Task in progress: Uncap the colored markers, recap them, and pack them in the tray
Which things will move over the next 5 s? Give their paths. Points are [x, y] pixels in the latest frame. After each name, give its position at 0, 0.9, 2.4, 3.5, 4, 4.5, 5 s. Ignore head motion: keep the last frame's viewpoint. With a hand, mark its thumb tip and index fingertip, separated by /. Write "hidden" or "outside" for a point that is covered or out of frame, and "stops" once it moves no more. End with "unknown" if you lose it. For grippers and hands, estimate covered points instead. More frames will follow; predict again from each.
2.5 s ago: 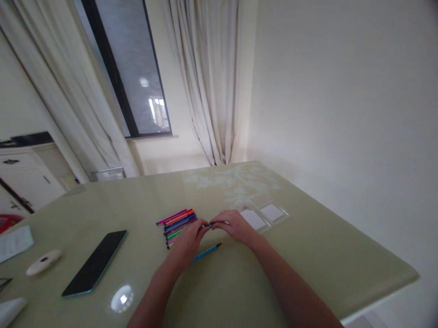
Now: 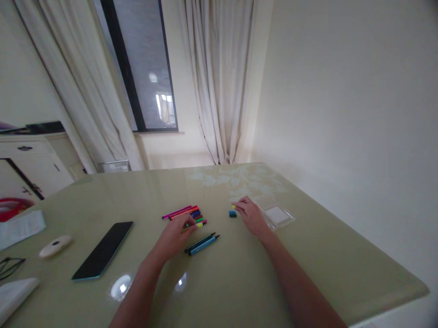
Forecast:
yellow-green marker: [190, 229] [197, 238] stops
pink marker: hidden [203, 223] [195, 235] stops
bright green marker: hidden hidden [198, 224] [196, 228] [193, 232] stops
yellow-green cap: [234, 207] hidden hidden [225, 215] stops
pink cap: [204, 222] [209, 222] hidden hidden hidden [231, 218] [231, 218]
bright green cap: [200, 220] hidden [206, 220] [226, 209] [225, 210] stops
brown cap: hidden hidden hidden [200, 219] [199, 219] [226, 205] [227, 220]
left hand: [195, 224]/[194, 227] [203, 223]/[203, 224] [196, 223]/[197, 226] [195, 227]/[199, 226] [189, 223]/[191, 226] [191, 216]/[195, 217] [188, 220]/[190, 222]
right hand: [236, 206]/[231, 205] [209, 224]/[207, 223] [210, 225]/[205, 218] [229, 209]/[226, 209] [220, 214]/[216, 210] [227, 211]/[221, 210] [227, 220]/[228, 220]

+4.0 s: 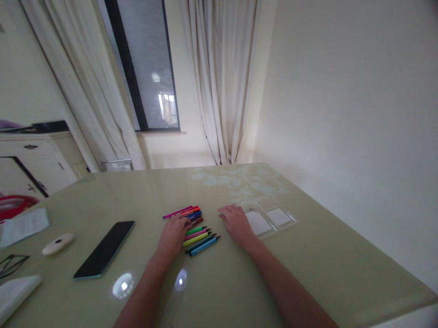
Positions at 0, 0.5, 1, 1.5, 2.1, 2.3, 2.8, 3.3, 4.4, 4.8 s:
dark purple marker: hidden hidden hidden [197, 220] [193, 223] [192, 224] [188, 230] stops
dark blue marker: hidden hidden hidden hidden hidden hidden [189, 220] [204, 223] [185, 228] [185, 228]
black marker: hidden hidden hidden hidden hidden hidden hidden [185, 217] [185, 217] [194, 215]
brown cap: [200, 220] [227, 206] [228, 221] hidden hidden hidden hidden hidden [224, 218] [224, 218]
dark purple cap: hidden [198, 216] [198, 216] [207, 216] [242, 208] [225, 214] hidden hidden hidden hidden
dark blue cap: [198, 214] [198, 214] [198, 214] [198, 214] [198, 214] [198, 214] [197, 216] [211, 222] [232, 210] [232, 210]
left hand: [190, 224]/[192, 226] [191, 217]/[196, 217] [189, 221]/[191, 222] [193, 221]/[194, 221] [184, 218]/[187, 217] [188, 223]/[189, 226] [182, 220]/[183, 221] [203, 223]/[206, 224] [180, 217]/[183, 218] [187, 216]/[189, 217]
right hand: [221, 215]/[217, 211] [228, 212]/[222, 211] [228, 221]/[229, 221] [219, 221]/[217, 209] [236, 208]/[234, 204] [224, 218]/[222, 217] [222, 216]/[219, 214] [211, 224]/[208, 221] [235, 210]/[231, 211] [219, 213]/[215, 205]

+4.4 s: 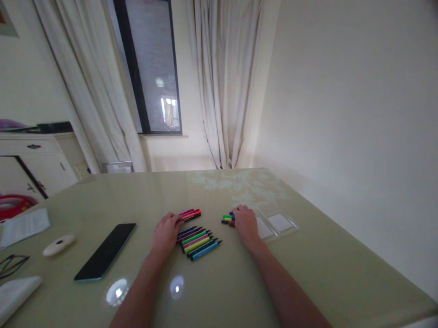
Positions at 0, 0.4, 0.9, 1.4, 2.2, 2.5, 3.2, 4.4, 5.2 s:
black marker: [188, 220] [196, 218] [205, 223] [180, 228] [181, 231] stops
orange marker: [189, 216] [189, 216] [189, 216] [189, 216] [189, 216] [190, 213] [174, 217] [177, 228] [177, 228]
black cap: [198, 215] [205, 215] [214, 221] [235, 207] [225, 212] stops
orange cap: [197, 212] [197, 212] [197, 212] [197, 212] [197, 212] [201, 209] [223, 201] [228, 208] [228, 208]
left hand: [181, 220]/[183, 222] [188, 220]/[190, 221] [202, 227]/[205, 227] [178, 226]/[180, 226] [176, 220]/[175, 223] [180, 216]/[181, 217] [170, 217]/[172, 218] [173, 218]/[175, 218] [182, 215]/[184, 215]
right hand: [236, 214]/[232, 215] [220, 218]/[216, 209] [221, 221]/[214, 220] [238, 207]/[232, 205] [226, 208]/[224, 210] [206, 209]/[204, 206] [221, 200]/[219, 202] [231, 206]/[230, 210] [200, 212]/[198, 213]

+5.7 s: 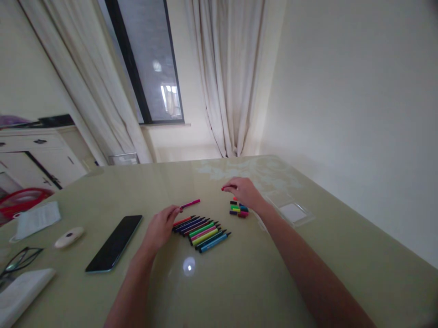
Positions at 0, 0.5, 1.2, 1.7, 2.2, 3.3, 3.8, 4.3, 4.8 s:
dark green marker: [211, 239] [211, 239] [211, 239] [211, 239] [211, 239] [211, 239] [211, 239] [211, 239] [220, 234]
red marker: [188, 213] [181, 220] [180, 219] [180, 219] [180, 219] [180, 219] [180, 219] [177, 221] [174, 223]
magenta marker: [188, 205] [188, 205] [180, 207] [180, 207] [181, 207] [178, 217] [181, 215] [176, 218] [171, 220]
red cap: [226, 189] [239, 194] [242, 199] [242, 199] hidden hidden hidden hidden [241, 201]
magenta cap: [196, 200] [196, 200] [191, 202] [191, 200] [192, 201] [237, 187] [240, 193] [242, 196] [241, 198]
left hand: [182, 208]/[185, 211] [179, 215]/[181, 216] [170, 211]/[171, 211] [175, 210]/[174, 210] [174, 208]/[175, 210] [174, 212]/[178, 213] [178, 214]/[180, 215] [185, 211]/[183, 206] [236, 240]/[219, 211]
right hand: [223, 190]/[221, 191] [239, 193]/[238, 195] [245, 199]/[242, 199] [244, 200]/[242, 200] [235, 194]/[234, 196] [234, 190]/[234, 191] [242, 192]/[242, 195] [246, 194]/[243, 196] [247, 187]/[245, 190]

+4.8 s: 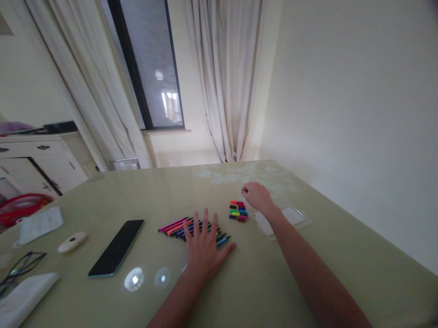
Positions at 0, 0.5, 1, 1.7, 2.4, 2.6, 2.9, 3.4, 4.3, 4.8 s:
light blue marker: [221, 242] [218, 234] [216, 231] [216, 229] [217, 231] [223, 236] [226, 235] [222, 223] [224, 235] [231, 254]
dark green marker: [220, 238] [216, 231] [215, 229] hidden hidden hidden hidden hidden hidden hidden
yellow-green marker: [210, 235] [214, 230] [214, 226] hidden hidden hidden hidden hidden hidden hidden
pink marker: [208, 233] [211, 228] [214, 222] hidden hidden hidden hidden hidden hidden hidden
bright green marker: [206, 229] [210, 224] [214, 219] hidden hidden hidden hidden hidden [205, 221] [205, 221]
light blue cap: [243, 212] [243, 212] [243, 212] [243, 212] [243, 212] [243, 212] [241, 213] [234, 218] [234, 231] [246, 249]
clear plastic marker tray: [281, 220] [278, 221] [273, 216] stops
left hand: [235, 244]/[219, 215] [229, 235]/[215, 210] [224, 230]/[216, 208] [215, 229]/[213, 227] [217, 232]/[216, 230] [222, 237]/[221, 234] [221, 234]/[222, 233] [217, 225]/[222, 224] [225, 235]/[226, 236] [216, 227]/[217, 230]
right hand: [245, 191]/[244, 195] [275, 211]/[275, 210] [271, 211]/[274, 212] [269, 208]/[270, 207] [246, 211]/[244, 212] [246, 211]/[245, 214] [245, 210]/[243, 212] [237, 216]/[235, 217] [233, 215]/[230, 218] [239, 214]/[237, 214]

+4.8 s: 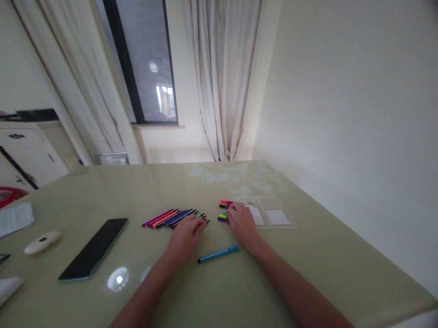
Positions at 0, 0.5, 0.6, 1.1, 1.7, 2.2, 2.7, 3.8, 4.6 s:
dark green marker: hidden [198, 230] [198, 230] [198, 230] [198, 230] hidden hidden [202, 229] [208, 228]
bright green marker: [193, 220] [193, 220] [193, 220] [205, 219] [208, 221] [211, 226] [218, 246] [215, 251] [215, 251]
dark green cap: hidden hidden hidden hidden hidden hidden hidden [229, 212] [222, 220]
bright green cap: hidden [228, 213] [228, 213] [224, 213] [220, 217] [219, 223] [231, 244] stops
left hand: [204, 227]/[206, 229] [188, 222]/[189, 223] [187, 222]/[188, 224] [199, 221]/[201, 222] [201, 222]/[204, 222] [209, 225]/[211, 226] [219, 247]/[219, 249] [202, 233]/[201, 232] [208, 229]/[208, 229]

